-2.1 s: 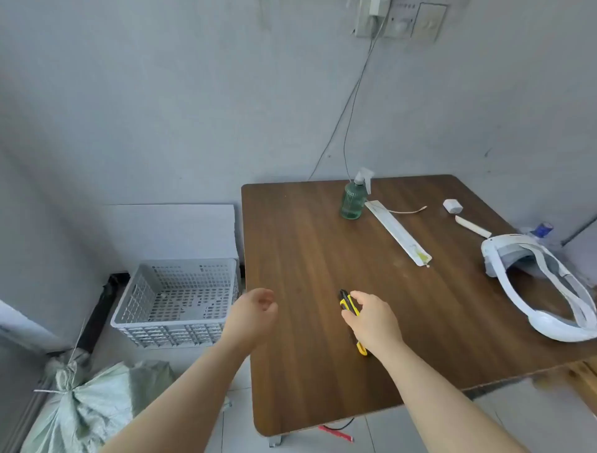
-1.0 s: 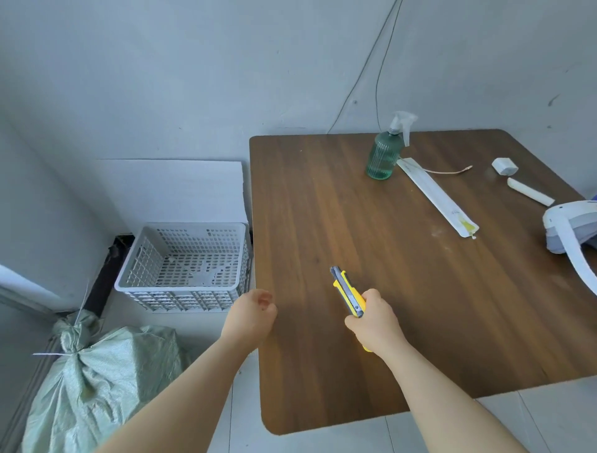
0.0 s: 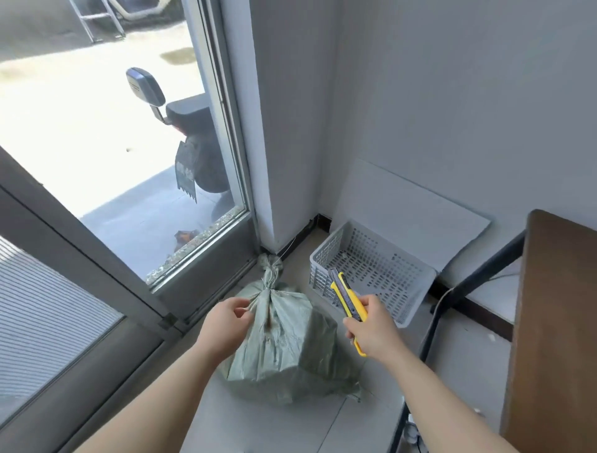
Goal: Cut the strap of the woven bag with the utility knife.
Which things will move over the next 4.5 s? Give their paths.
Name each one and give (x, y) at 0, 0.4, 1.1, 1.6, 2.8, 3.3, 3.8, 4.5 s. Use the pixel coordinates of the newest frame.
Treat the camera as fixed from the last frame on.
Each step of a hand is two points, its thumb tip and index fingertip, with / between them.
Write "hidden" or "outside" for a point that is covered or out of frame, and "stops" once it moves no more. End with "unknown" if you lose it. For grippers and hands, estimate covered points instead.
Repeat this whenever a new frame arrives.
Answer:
yellow and black utility knife: (350, 305) (314, 284) (304, 284) (304, 280) (320, 308) (320, 308) (317, 308) (311, 303)
green woven bag: (283, 338) (283, 338) (288, 323) (286, 322) (298, 342) (298, 343) (299, 344) (303, 345)
white zip tie: hidden hidden (264, 277) (253, 258) (294, 295) (295, 296) (295, 295) (284, 274)
white zip tie: hidden hidden (284, 255) (270, 254) (307, 256) (307, 256) (303, 263) (291, 268)
left hand: (249, 310)/(250, 302) (247, 289)/(244, 283) (272, 294)/(259, 289) (270, 285)/(269, 287) (289, 308)/(291, 302) (289, 309)/(291, 304) (289, 308)/(290, 303) (291, 307)/(295, 312)
right hand: (349, 319)/(353, 307) (311, 291)/(315, 283) (304, 287)/(304, 287) (302, 284)/(303, 285) (322, 310)/(315, 297) (321, 311)/(316, 297) (319, 309)/(313, 296) (318, 310)/(314, 302)

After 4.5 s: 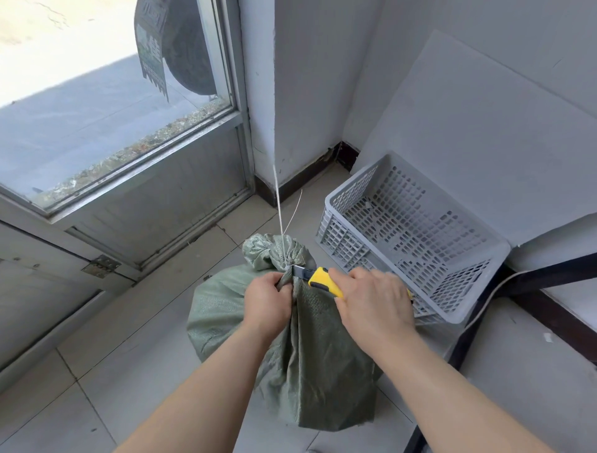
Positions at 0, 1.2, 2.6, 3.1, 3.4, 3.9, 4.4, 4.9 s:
yellow and black utility knife: (326, 281) (338, 286) (342, 279) (342, 277) (343, 277) (347, 278) (347, 274) (342, 287)
green woven bag: (300, 346) (307, 343) (311, 337) (310, 335) (311, 335) (313, 335) (318, 340) (317, 341)
white zip tie: (280, 219) (310, 240) (315, 225) (312, 237) (313, 237) (320, 231) (321, 218) (316, 223)
white zip tie: (294, 211) (311, 223) (313, 218) (319, 217) (316, 213) (324, 201) (302, 205) (309, 201)
left hand: (287, 280)/(293, 291) (285, 279)/(293, 294) (295, 278)/(305, 281) (297, 268)/(299, 281) (297, 262)/(304, 278) (301, 262)/(309, 276) (306, 271)/(313, 283) (309, 276)/(319, 281)
right hand: (338, 298)/(332, 280) (335, 286)/(334, 255) (358, 296)/(350, 272) (361, 292)/(353, 273) (360, 293)/(353, 273) (360, 299)/(357, 275) (360, 299)/(360, 280) (347, 293)/(361, 273)

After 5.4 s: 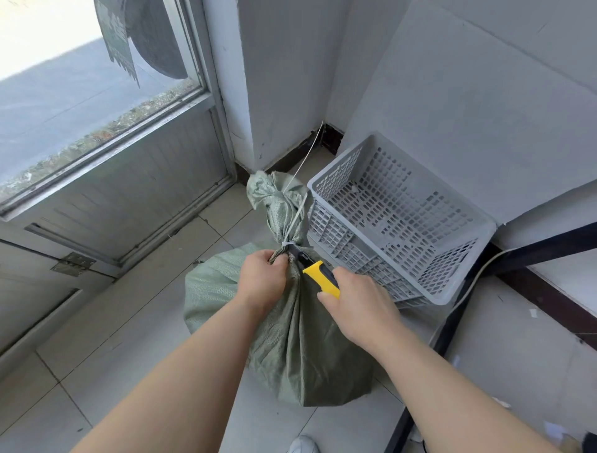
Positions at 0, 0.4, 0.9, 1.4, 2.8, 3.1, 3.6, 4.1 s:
yellow and black utility knife: (322, 278) (323, 274) (321, 273) (331, 273) (343, 283) (342, 291) (339, 285) (339, 291)
green woven bag: (294, 329) (294, 324) (297, 324) (298, 324) (308, 318) (307, 322) (300, 326) (300, 323)
white zip tie: (295, 222) (300, 216) (288, 204) (314, 207) (322, 219) (332, 219) (331, 217) (313, 239)
white zip tie: (305, 157) (306, 161) (311, 164) (318, 166) (303, 203) (300, 203) (296, 203) (285, 210)
left hand: (282, 253)/(278, 269) (291, 245)/(298, 258) (296, 249)/(291, 265) (299, 260)/(303, 256) (306, 243)/(305, 269) (293, 246)/(293, 273) (297, 235)/(299, 259) (292, 249)/(282, 269)
right hand: (317, 286)/(336, 290) (321, 281)/(337, 286) (317, 281)/(328, 290) (326, 283)/(337, 294) (329, 275)/(334, 288) (328, 282)/(334, 296) (327, 282)/(337, 297) (325, 287)/(333, 304)

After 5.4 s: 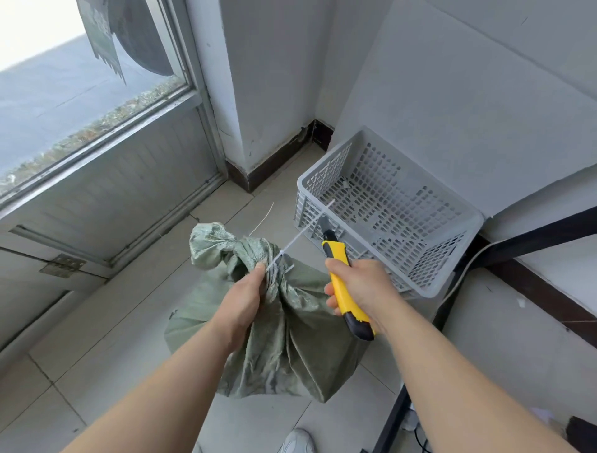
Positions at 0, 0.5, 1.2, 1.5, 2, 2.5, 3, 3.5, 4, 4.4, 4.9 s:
yellow and black utility knife: (342, 278) (351, 245) (340, 174) (347, 179) (371, 175) (358, 168) (363, 168) (359, 186) (366, 227) (362, 244) (358, 242)
green woven bag: (278, 327) (268, 308) (280, 301) (295, 309) (291, 292) (288, 297) (285, 308) (286, 307) (289, 315) (296, 321) (292, 327)
white zip tie: (261, 220) (276, 115) (287, 172) (300, 200) (293, 171) (284, 256) (295, 199) (271, 292) (281, 283) (288, 289) (283, 296)
left hand: (265, 257)/(284, 276) (245, 251)/(251, 244) (269, 209)/(261, 204) (297, 234)/(286, 218) (269, 151)/(285, 174) (302, 195)/(303, 187) (301, 216)/(313, 177) (292, 203)/(298, 186) (292, 222)/(275, 180) (296, 237)/(284, 190) (301, 234)/(285, 191)
right hand: (326, 263)/(328, 278) (326, 232)/(337, 246) (308, 172)/(327, 185) (303, 172)/(325, 179) (335, 161)/(352, 169) (312, 164)/(332, 166) (326, 158)/(346, 159) (319, 178)/(337, 180) (335, 223)/(356, 240) (340, 255)/(370, 262) (341, 255)/(374, 265)

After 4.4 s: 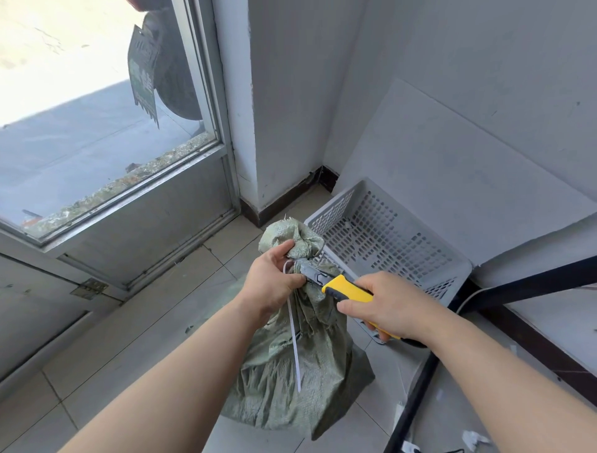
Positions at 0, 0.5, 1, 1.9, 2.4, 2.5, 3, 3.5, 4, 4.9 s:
yellow and black utility knife: (354, 295) (351, 293) (338, 290) (336, 289) (337, 306) (332, 295) (338, 293) (336, 292) (336, 284) (342, 303)
white zip tie: (293, 327) (289, 333) (304, 335) (292, 323) (288, 315) (269, 333) (287, 331) (288, 336) (228, 247) (243, 278)
left hand: (302, 283)/(294, 243) (306, 282)/(295, 244) (302, 273)/(298, 260) (301, 263)/(294, 250) (303, 266)/(307, 260) (305, 268)/(308, 261) (302, 250)/(296, 254) (299, 251)/(293, 260) (304, 239)/(296, 251) (297, 252)/(303, 256)
right hand: (337, 303)/(360, 310) (338, 303)/(364, 313) (328, 294)/(351, 301) (324, 295)/(343, 313) (317, 300)/(324, 315) (318, 298)/(328, 317) (329, 298)/(352, 314) (324, 298)/(341, 317) (325, 291)/(339, 306) (325, 302)/(337, 319)

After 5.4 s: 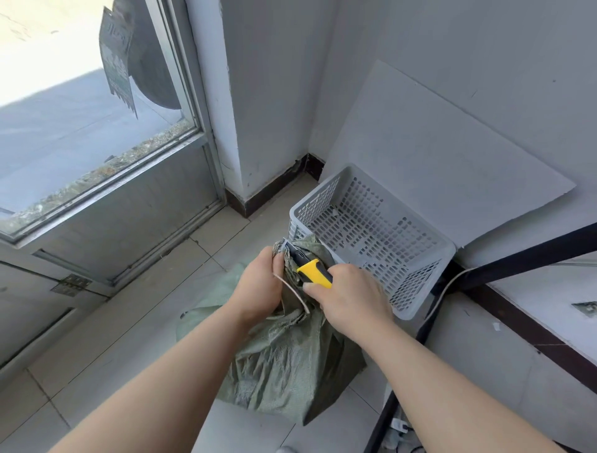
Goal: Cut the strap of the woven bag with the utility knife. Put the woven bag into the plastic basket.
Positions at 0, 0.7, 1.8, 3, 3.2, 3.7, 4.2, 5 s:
yellow and black utility knife: (315, 273) (311, 266) (323, 274) (384, 263) (396, 281) (357, 330) (358, 342) (355, 352)
green woven bag: (285, 347) (283, 339) (271, 342) (305, 297) (318, 297) (320, 286) (312, 292) (313, 294)
white zip tie: (291, 290) (273, 281) (208, 277) hidden hidden hidden hidden hidden
left hand: (283, 250)/(279, 270) (257, 248)/(262, 263) (277, 263)/(282, 231) (286, 252)/(293, 252) (309, 245)/(315, 249) (316, 239)/(304, 225) (293, 274)/(288, 258) (248, 291)/(248, 293)
right hand: (303, 280)/(329, 296) (307, 257)/(329, 278) (294, 266)/(302, 270) (366, 249)/(369, 253) (379, 267)/(381, 269) (352, 312)/(355, 315) (365, 330)/(355, 330) (345, 346)/(342, 355)

